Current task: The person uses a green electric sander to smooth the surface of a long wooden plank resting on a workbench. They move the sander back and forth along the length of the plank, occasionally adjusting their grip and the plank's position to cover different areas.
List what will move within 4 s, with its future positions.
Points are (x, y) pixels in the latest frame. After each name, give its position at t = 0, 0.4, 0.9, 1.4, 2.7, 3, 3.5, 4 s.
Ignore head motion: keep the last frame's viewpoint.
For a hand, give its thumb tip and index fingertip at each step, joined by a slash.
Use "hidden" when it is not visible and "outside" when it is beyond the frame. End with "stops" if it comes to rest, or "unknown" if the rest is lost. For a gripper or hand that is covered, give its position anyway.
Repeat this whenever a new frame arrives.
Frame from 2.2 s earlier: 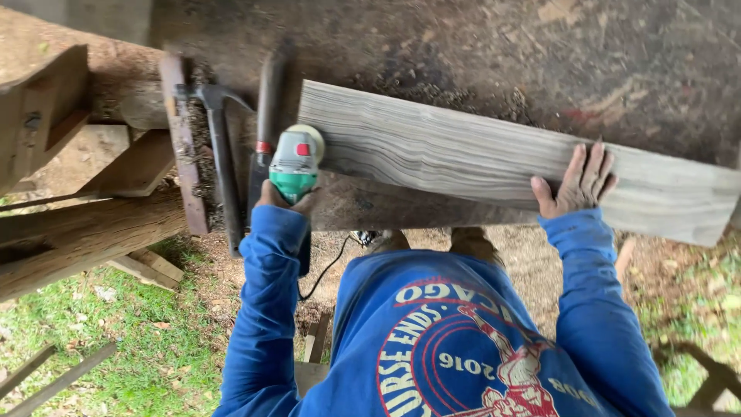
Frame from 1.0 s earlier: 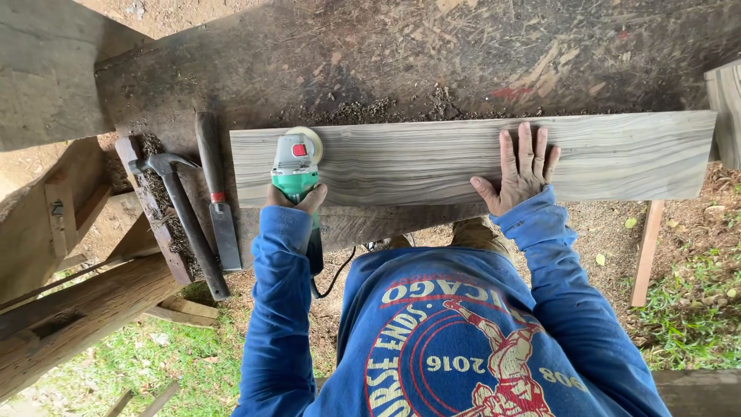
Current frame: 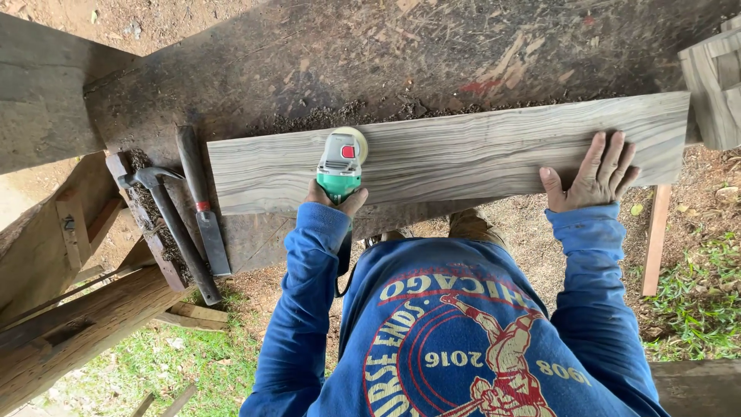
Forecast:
green electric sander: (339, 174) (354, 173) (379, 179) (411, 178) (502, 180) (547, 190) (535, 220) (504, 225)
long wooden plank: (440, 159) (440, 159) (440, 159) (440, 159) (392, 174) (374, 189) (394, 175) (379, 169)
left hand: (365, 194)/(337, 180) (380, 195)/(353, 177) (404, 204)/(379, 181) (432, 204)/(405, 178) (516, 212)/(484, 180) (553, 228)/(536, 197) (535, 255)/(508, 218) (505, 261)/(478, 224)
right hand: (539, 172)/(602, 136) (553, 174)/(619, 141) (509, 184)/(548, 138) (575, 176)/(641, 145) (595, 200)/(587, 185) (581, 211)/(567, 216) (626, 210)/(602, 196) (636, 209)/(651, 189)

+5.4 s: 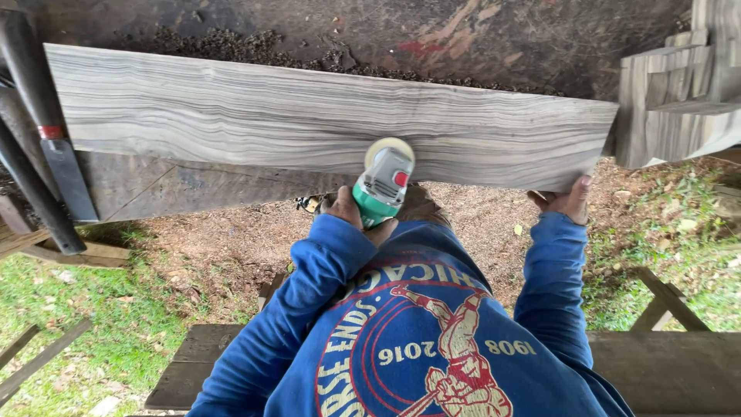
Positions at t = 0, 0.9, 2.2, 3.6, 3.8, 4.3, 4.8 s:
green electric sander: (381, 191) (332, 197) (191, 242) (459, 160) (455, 164) (496, 178) (543, 187)
long wooden plank: (342, 123) (363, 138) (369, 95) (333, 121) (336, 121) (327, 123) (331, 131)
left hand: (393, 224)/(358, 198) (352, 226)/(313, 213) (230, 253)/(209, 239) (456, 210)/(449, 155) (454, 215)/(447, 160) (491, 229)/(485, 172) (534, 237)/(520, 186)
right hand: (590, 186)/(574, 173) (599, 192)/(582, 185) (640, 122)/(612, 123) (520, 165)/(576, 122) (521, 169)/(576, 123) (513, 179)/(569, 135) (520, 174)/(572, 135)

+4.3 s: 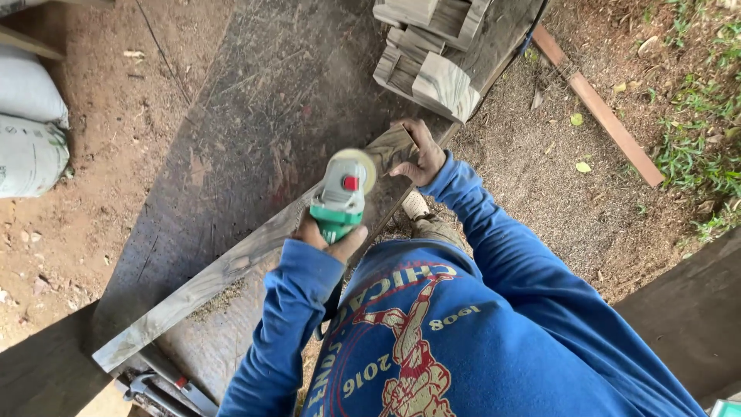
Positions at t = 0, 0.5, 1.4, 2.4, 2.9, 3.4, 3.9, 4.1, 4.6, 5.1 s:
green electric sander: (339, 202) (370, 182) (367, 179) (386, 169) (363, 179) (350, 188) (333, 193) (330, 195) (315, 202) (294, 214)
long wooden plank: (264, 243) (269, 246) (265, 239) (273, 232) (270, 225) (270, 219) (274, 215) (277, 213) stops
left hand: (363, 232)/(337, 203) (391, 215)/(364, 191) (389, 211)/(357, 191) (409, 200)/(369, 180) (388, 208)/(351, 190) (374, 214)/(340, 197) (358, 217)/(327, 203) (354, 218)/(324, 204) (341, 225)/(310, 213) (321, 233)/(293, 223)
right hand: (390, 181)/(397, 126) (390, 174)/(395, 126) (401, 163)/(413, 109) (402, 147)/(411, 104) (434, 121)/(414, 94) (435, 105)/(420, 88) (440, 98)/(425, 80) (444, 95)/(429, 77) (447, 94)/(434, 76) (449, 91)/(436, 72)

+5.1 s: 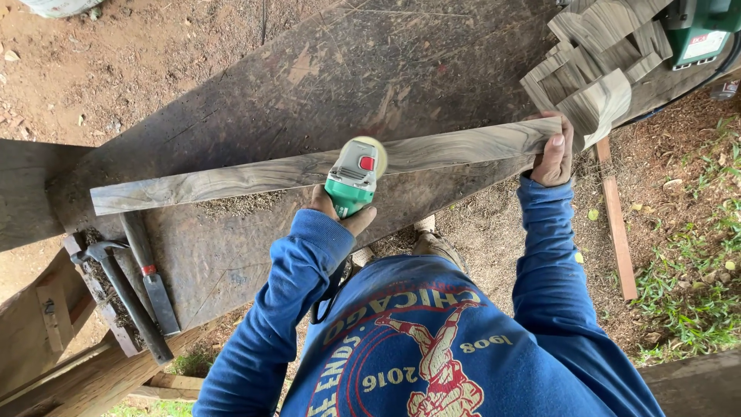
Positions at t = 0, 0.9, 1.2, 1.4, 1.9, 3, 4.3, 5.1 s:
green electric sander: (352, 181) (342, 188) (347, 183) (336, 185) (299, 186) (233, 198) (147, 224) (145, 222)
long wooden plank: (328, 169) (330, 173) (345, 168) (350, 168) (348, 162) (337, 161) (354, 155) (357, 151)
left hand: (372, 213)/(343, 189) (364, 214)/(333, 185) (366, 214)/(329, 192) (356, 215)/(318, 200) (325, 214)/(293, 196) (261, 215)/(238, 205) (178, 230)/(166, 230) (172, 237)/(161, 234)
right hand: (562, 140)/(548, 114) (420, 189)/(426, 132) (413, 169)/(428, 134) (421, 176)/(434, 137) (421, 174)/(437, 129) (428, 162)/(449, 131) (457, 155)/(479, 120) (465, 149)/(484, 116)

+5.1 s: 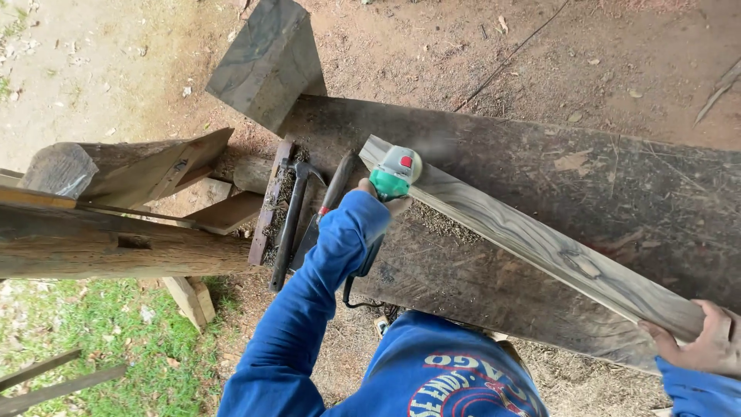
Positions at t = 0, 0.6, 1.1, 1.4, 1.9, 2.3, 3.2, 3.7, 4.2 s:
green electric sander: (393, 176) (376, 158) (412, 181) (446, 197) (485, 219) (506, 233) (547, 258) (574, 275) (578, 285)
long wooden plank: (536, 243) (555, 247) (571, 259) (581, 262) (587, 265) (589, 266) (574, 260) (567, 257) (545, 250)
left hand: (409, 205)/(386, 191) (394, 185)/(379, 170) (429, 209)/(413, 193) (461, 227)/(446, 205) (495, 254)/(478, 229) (512, 268)/(502, 241) (553, 295)/(544, 261) (578, 314)/(566, 275) (582, 324)/(573, 286)
right hand: (653, 325)/(700, 317) (653, 322)/(704, 315) (651, 325)/(707, 316) (659, 323)/(714, 314) (653, 324)/(711, 310) (657, 330)/(733, 310) (707, 356)/outside (701, 364)/outside (673, 344)/outside

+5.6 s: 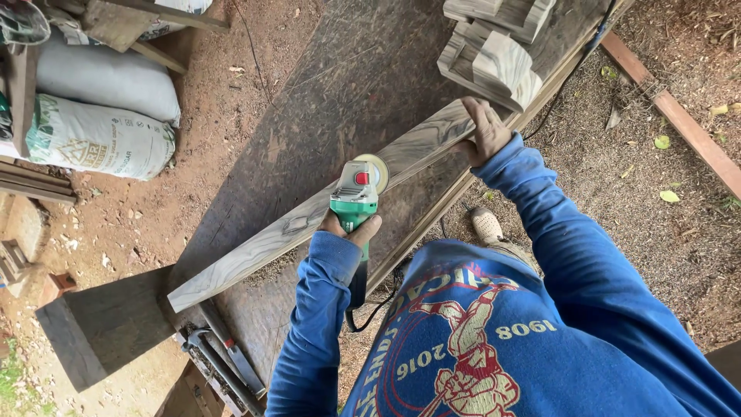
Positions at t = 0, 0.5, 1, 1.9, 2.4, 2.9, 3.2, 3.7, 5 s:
green electric sander: (354, 199) (385, 186) (427, 165) (432, 170) (393, 184) (334, 232) (295, 301) (301, 316) (306, 230)
long wooden plank: (326, 206) (337, 208) (326, 211) (342, 207) (331, 206) (340, 205) (342, 192) (351, 212) (350, 205)
left hand: (378, 221)/(361, 200) (406, 210)/(387, 187) (446, 194)/(416, 175) (456, 197)/(417, 188) (417, 209)/(382, 199) (360, 250)/(332, 242) (318, 308)/(301, 297) (322, 321)/(312, 312) (326, 236)/(313, 227)
right hand: (457, 144)/(467, 99) (454, 155)/(465, 107) (452, 159)/(463, 115) (485, 156)/(511, 106) (489, 149)/(521, 101) (515, 148)/(530, 102) (523, 127)/(544, 104) (539, 158)/(588, 151) (529, 195)/(524, 193)

